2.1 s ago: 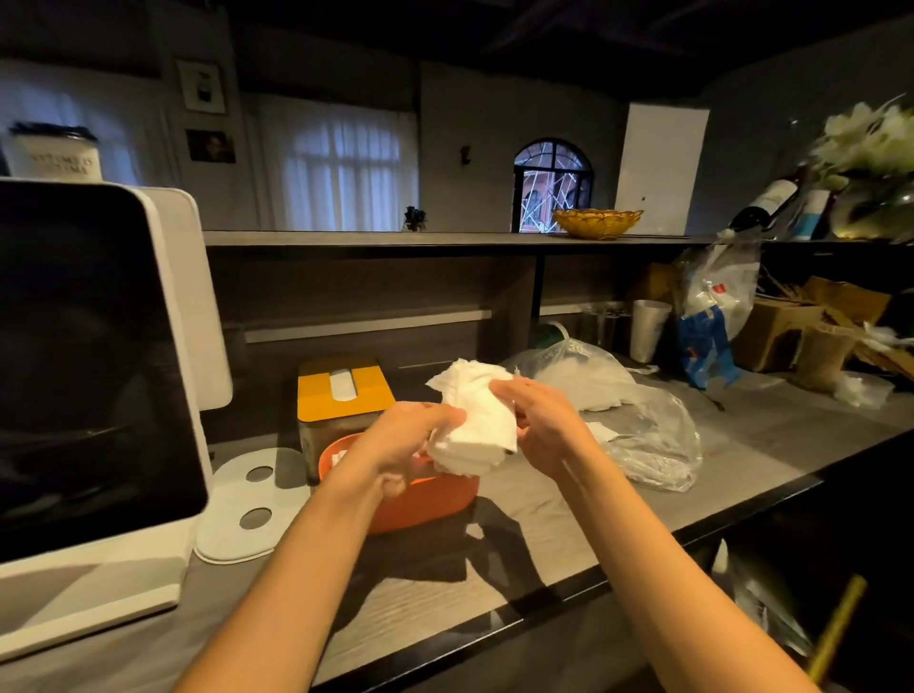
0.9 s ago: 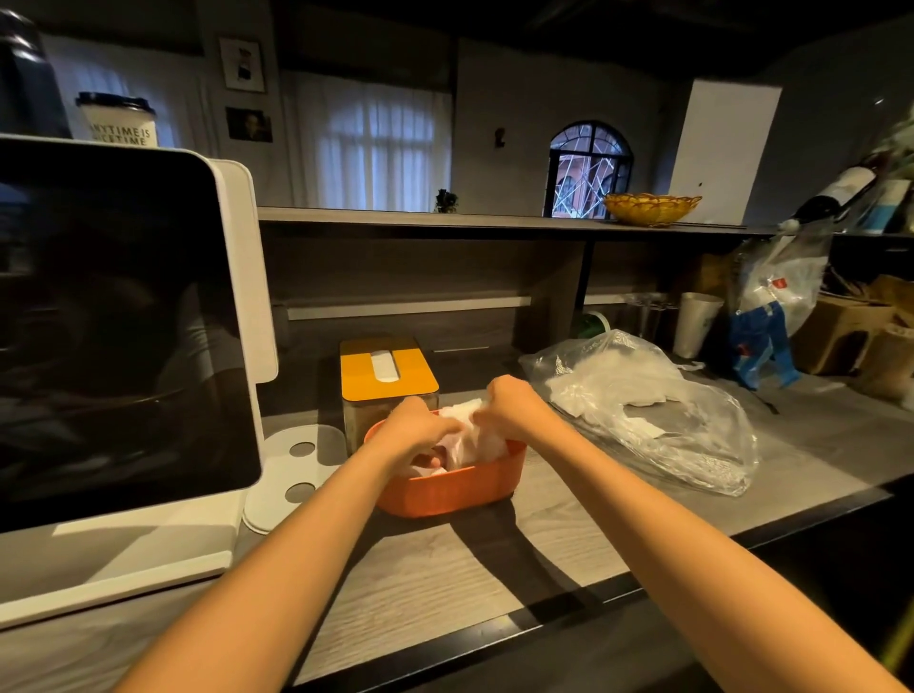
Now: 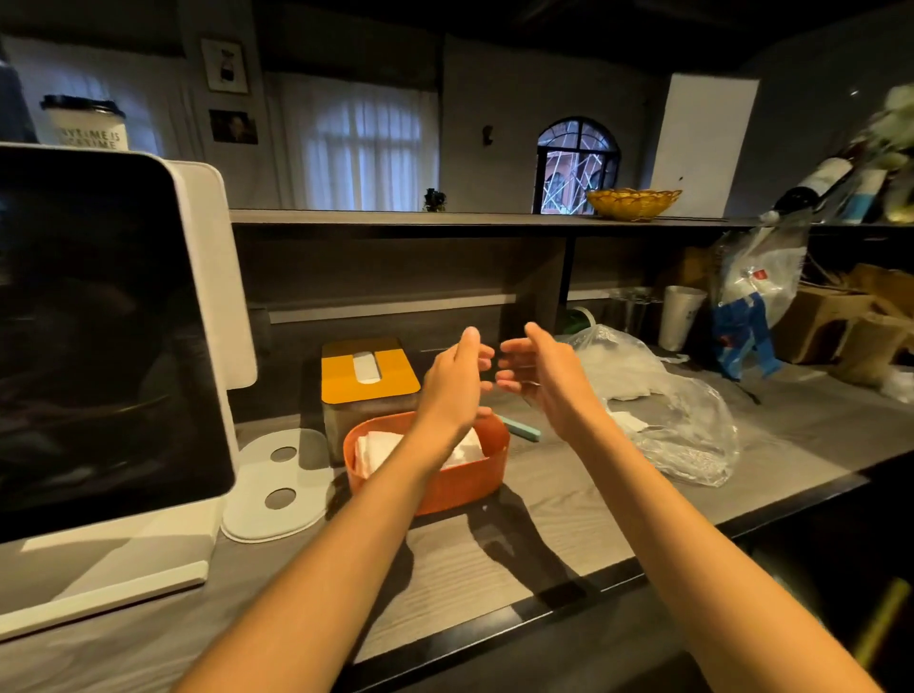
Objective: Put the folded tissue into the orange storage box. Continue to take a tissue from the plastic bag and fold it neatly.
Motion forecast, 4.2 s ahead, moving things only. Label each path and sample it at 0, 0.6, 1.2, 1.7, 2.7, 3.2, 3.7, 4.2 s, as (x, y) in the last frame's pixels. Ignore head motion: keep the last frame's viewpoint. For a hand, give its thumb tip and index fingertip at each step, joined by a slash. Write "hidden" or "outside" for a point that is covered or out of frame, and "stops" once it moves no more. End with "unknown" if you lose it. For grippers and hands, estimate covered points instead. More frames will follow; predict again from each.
stack of white tissues: hidden hidden hidden hidden hidden (610, 379) (637, 377) (640, 377)
clear plastic bag: (650, 403) (630, 392) (630, 400) (624, 409) (607, 394) (596, 394) (613, 391) (628, 397)
left hand: (466, 327)/(497, 349) (592, 369)/(577, 375) (571, 385)/(578, 408) (627, 389)/(598, 371) (576, 374)/(575, 362) (576, 365)/(577, 379) (582, 346)/(579, 352) (592, 356)/(595, 356)
right hand: (527, 327)/(498, 352) (619, 400)/(621, 415) (646, 388)/(645, 382) (664, 374)/(649, 362) (607, 374)/(626, 368) (592, 380)/(611, 378) (626, 368)/(632, 364) (644, 356)/(655, 349)

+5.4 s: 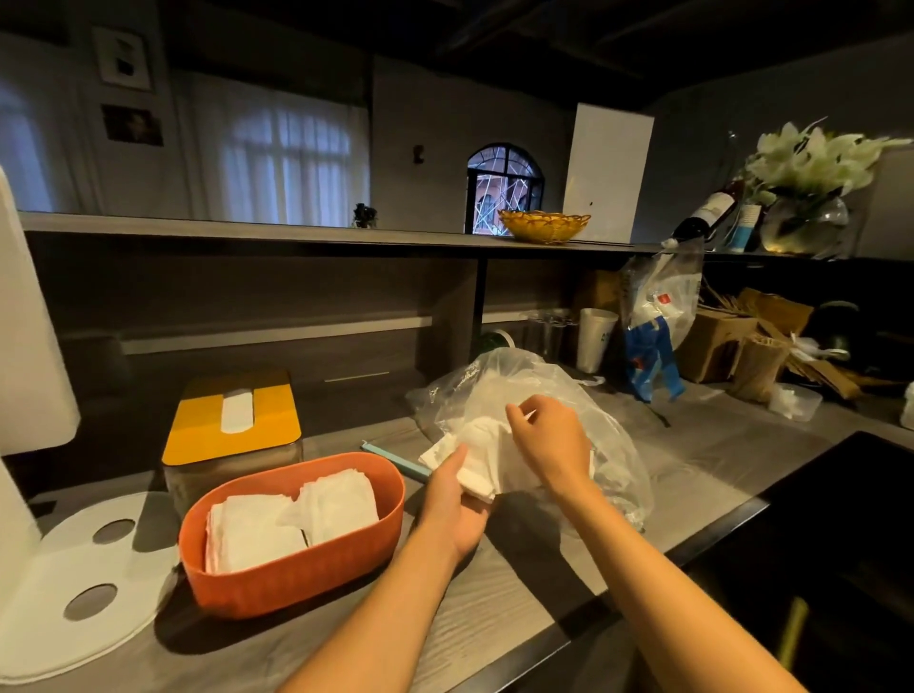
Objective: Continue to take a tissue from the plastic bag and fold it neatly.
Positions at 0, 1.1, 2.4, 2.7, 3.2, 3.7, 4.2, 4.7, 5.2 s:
stack of white tissues: (473, 457) (468, 455) (472, 462) (473, 462) (460, 455) (470, 453) (462, 458) (505, 441) (485, 468)
left hand: (476, 447)/(488, 443) (466, 445)/(487, 441) (452, 441)/(473, 438) (465, 437)/(475, 440) (466, 440)/(469, 441) (455, 439)/(468, 439) (453, 452)/(467, 441) (439, 427)/(473, 445) (475, 457)/(488, 450)
right hand: (509, 399)/(515, 416) (478, 419)/(475, 412) (517, 408)/(509, 424) (541, 378)/(529, 384) (540, 371)/(535, 388) (498, 419)/(489, 425) (480, 456)/(474, 444) (525, 412)/(521, 402) (508, 419)/(510, 398)

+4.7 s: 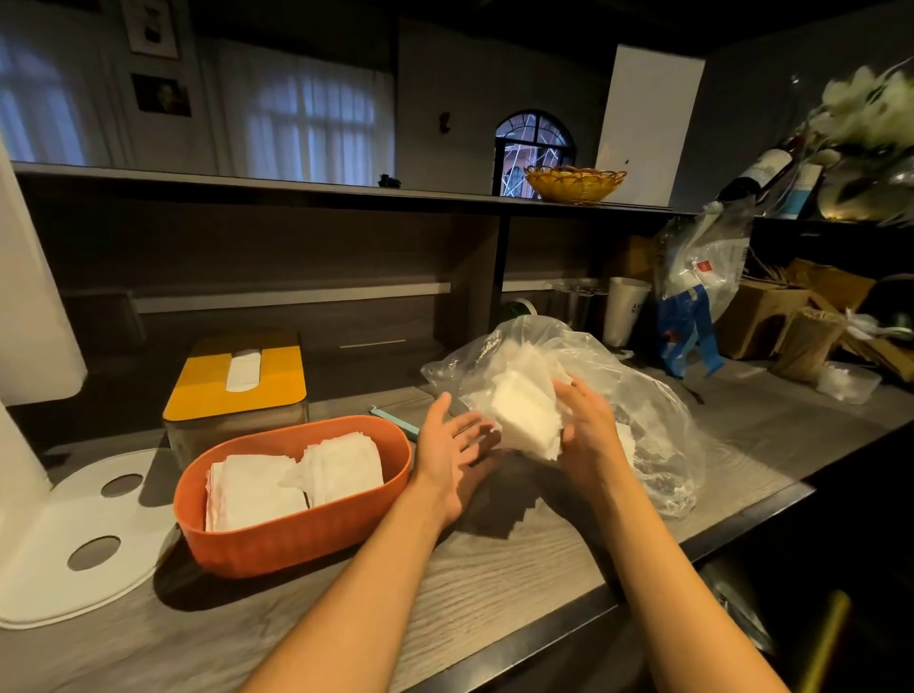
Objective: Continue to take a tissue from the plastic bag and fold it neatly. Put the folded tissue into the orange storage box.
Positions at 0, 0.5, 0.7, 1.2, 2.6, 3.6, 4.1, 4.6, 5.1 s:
stack of white tissues: (523, 410) (500, 438) (487, 430) (494, 427) (504, 428) (422, 527) (357, 576) (355, 582) (353, 588)
left hand: (452, 393)/(488, 414) (490, 427)/(504, 419) (475, 413)/(494, 407) (479, 428)/(489, 410) (507, 432)/(503, 404) (404, 505)/(401, 478) (330, 516)/(327, 508) (285, 518)/(291, 518) (290, 542)/(309, 530)
right hand: (545, 380)/(541, 370) (526, 387)/(529, 365) (487, 420)/(493, 397) (516, 404)/(513, 397) (527, 392)/(532, 371) (465, 508)/(453, 489) (376, 500)/(379, 499) (400, 493)/(407, 484) (405, 506)/(396, 495)

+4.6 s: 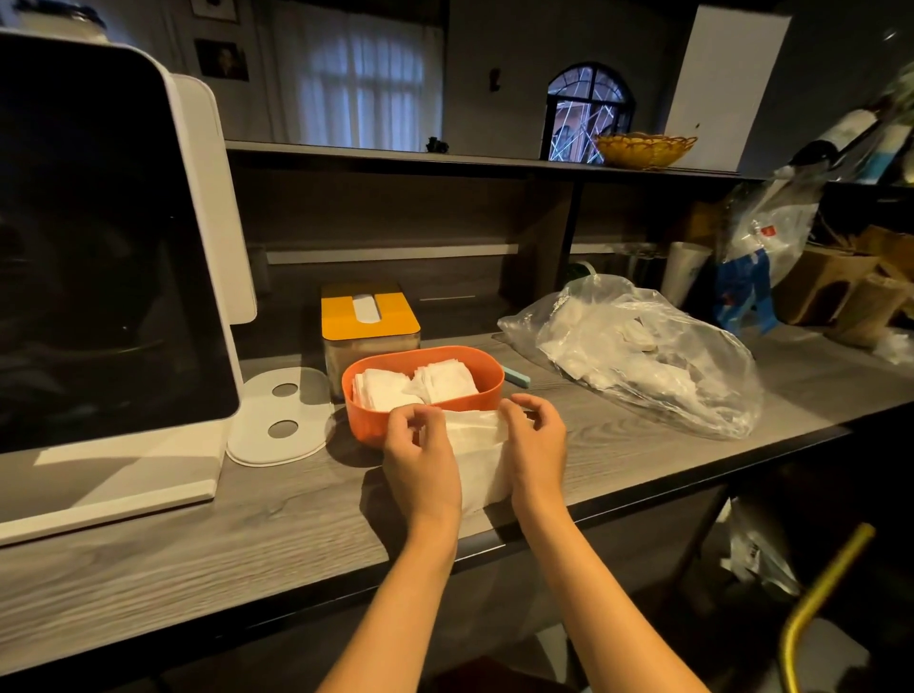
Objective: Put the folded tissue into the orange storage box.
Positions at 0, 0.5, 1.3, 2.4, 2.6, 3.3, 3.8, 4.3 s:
stack of white tissues: (476, 454) (473, 457) (472, 469) (469, 477) (479, 467) (465, 408) (434, 382) (392, 369)
left hand: (429, 405)/(432, 406) (432, 422)/(445, 415) (450, 408)/(457, 437) (441, 414)/(455, 427) (491, 434)/(492, 418) (464, 400)/(472, 386) (416, 365)/(420, 355) (330, 331)/(355, 343)
right hand: (504, 398)/(509, 393) (507, 408)/(502, 399) (491, 406)/(477, 413) (487, 396)/(481, 438) (502, 375)/(504, 427) (480, 373)/(464, 378) (449, 370)/(436, 363) (398, 361)/(409, 366)

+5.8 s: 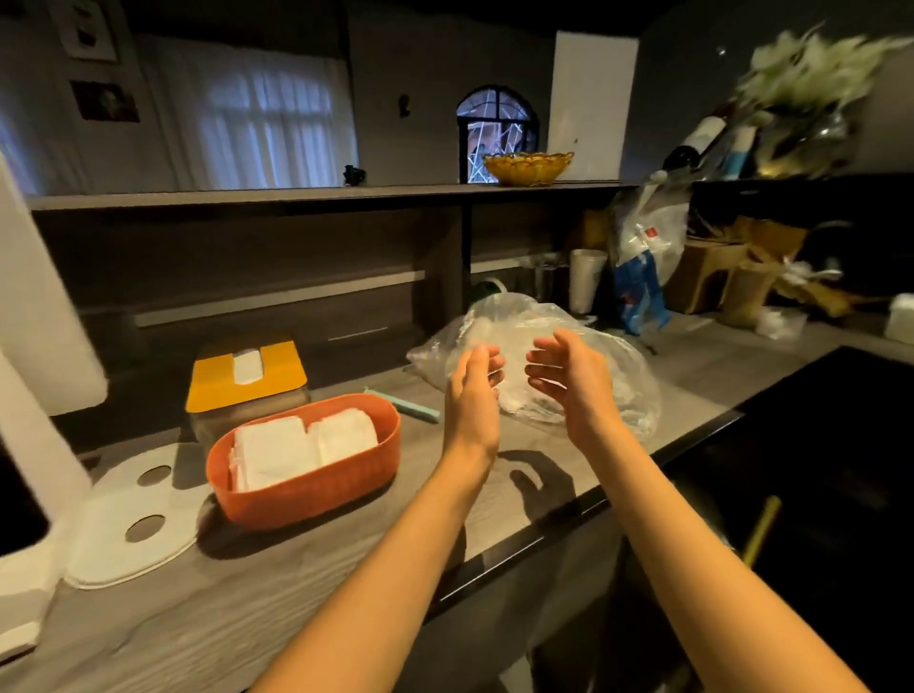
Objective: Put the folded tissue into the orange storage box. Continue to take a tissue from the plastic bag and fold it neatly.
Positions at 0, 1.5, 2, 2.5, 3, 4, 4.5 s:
stack of white tissues: hidden (566, 337) (472, 387) (476, 433) (478, 443) (474, 469) (468, 455)
clear plastic bag: (540, 364) (538, 382) (545, 386) stops
left hand: (482, 345)/(506, 347) (503, 341)/(502, 332) (476, 382)/(483, 380) (453, 436)/(438, 401) (459, 425)/(462, 410) (438, 415)/(454, 444) (443, 420)/(448, 417)
right hand: (555, 334)/(529, 346) (578, 321)/(568, 323) (491, 387)/(482, 378) (487, 425)/(486, 404) (484, 404)/(483, 415) (482, 410)/(480, 438) (484, 402)/(473, 425)

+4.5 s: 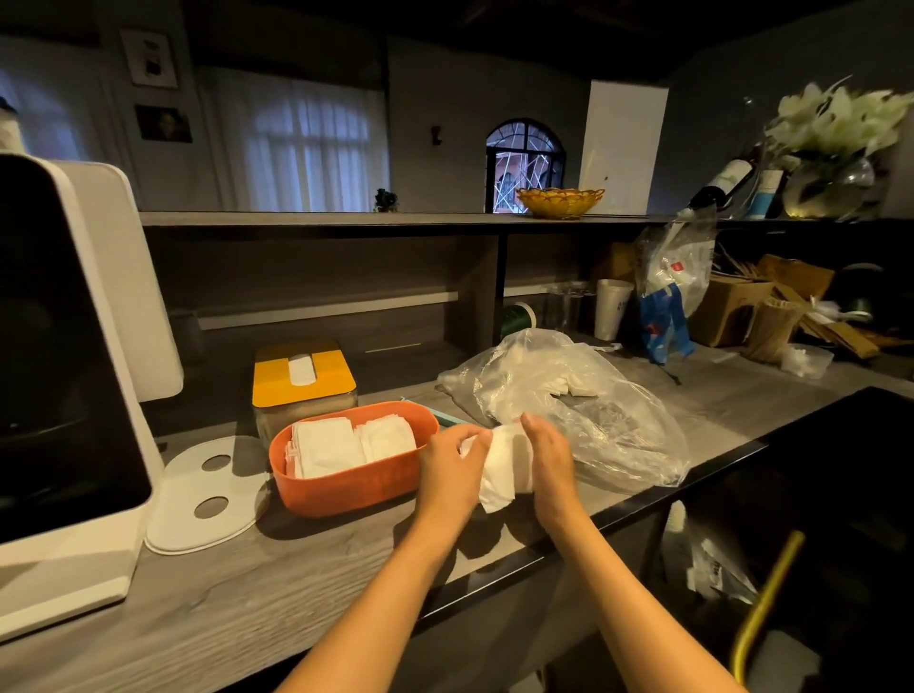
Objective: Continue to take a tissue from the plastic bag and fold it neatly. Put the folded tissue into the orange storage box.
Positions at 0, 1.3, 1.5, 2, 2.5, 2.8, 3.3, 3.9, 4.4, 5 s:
stack of white tissues: (501, 463) (384, 424) (376, 436) (386, 428) stops
clear plastic bag: (574, 404) (574, 404) (574, 404) (574, 404) (574, 404) (573, 413) (564, 429) (559, 378) (547, 397) (533, 420)
left hand: (481, 428)/(485, 426) (371, 430)/(359, 437) (351, 411)/(341, 436) (338, 356)/(358, 380) (518, 322)/(534, 341) (510, 335)/(476, 354) (516, 332)/(499, 357) (500, 260)/(508, 272) (504, 269)/(504, 265) (490, 323)/(510, 362)
right hand: (518, 414)/(508, 434) (393, 405)/(400, 378) (395, 400)/(398, 370) (393, 353)/(384, 374) (593, 300)/(587, 311) (610, 325)/(615, 333) (592, 354)/(587, 369) (640, 293)/(628, 293) (624, 303)/(616, 311) (570, 341)/(577, 368)

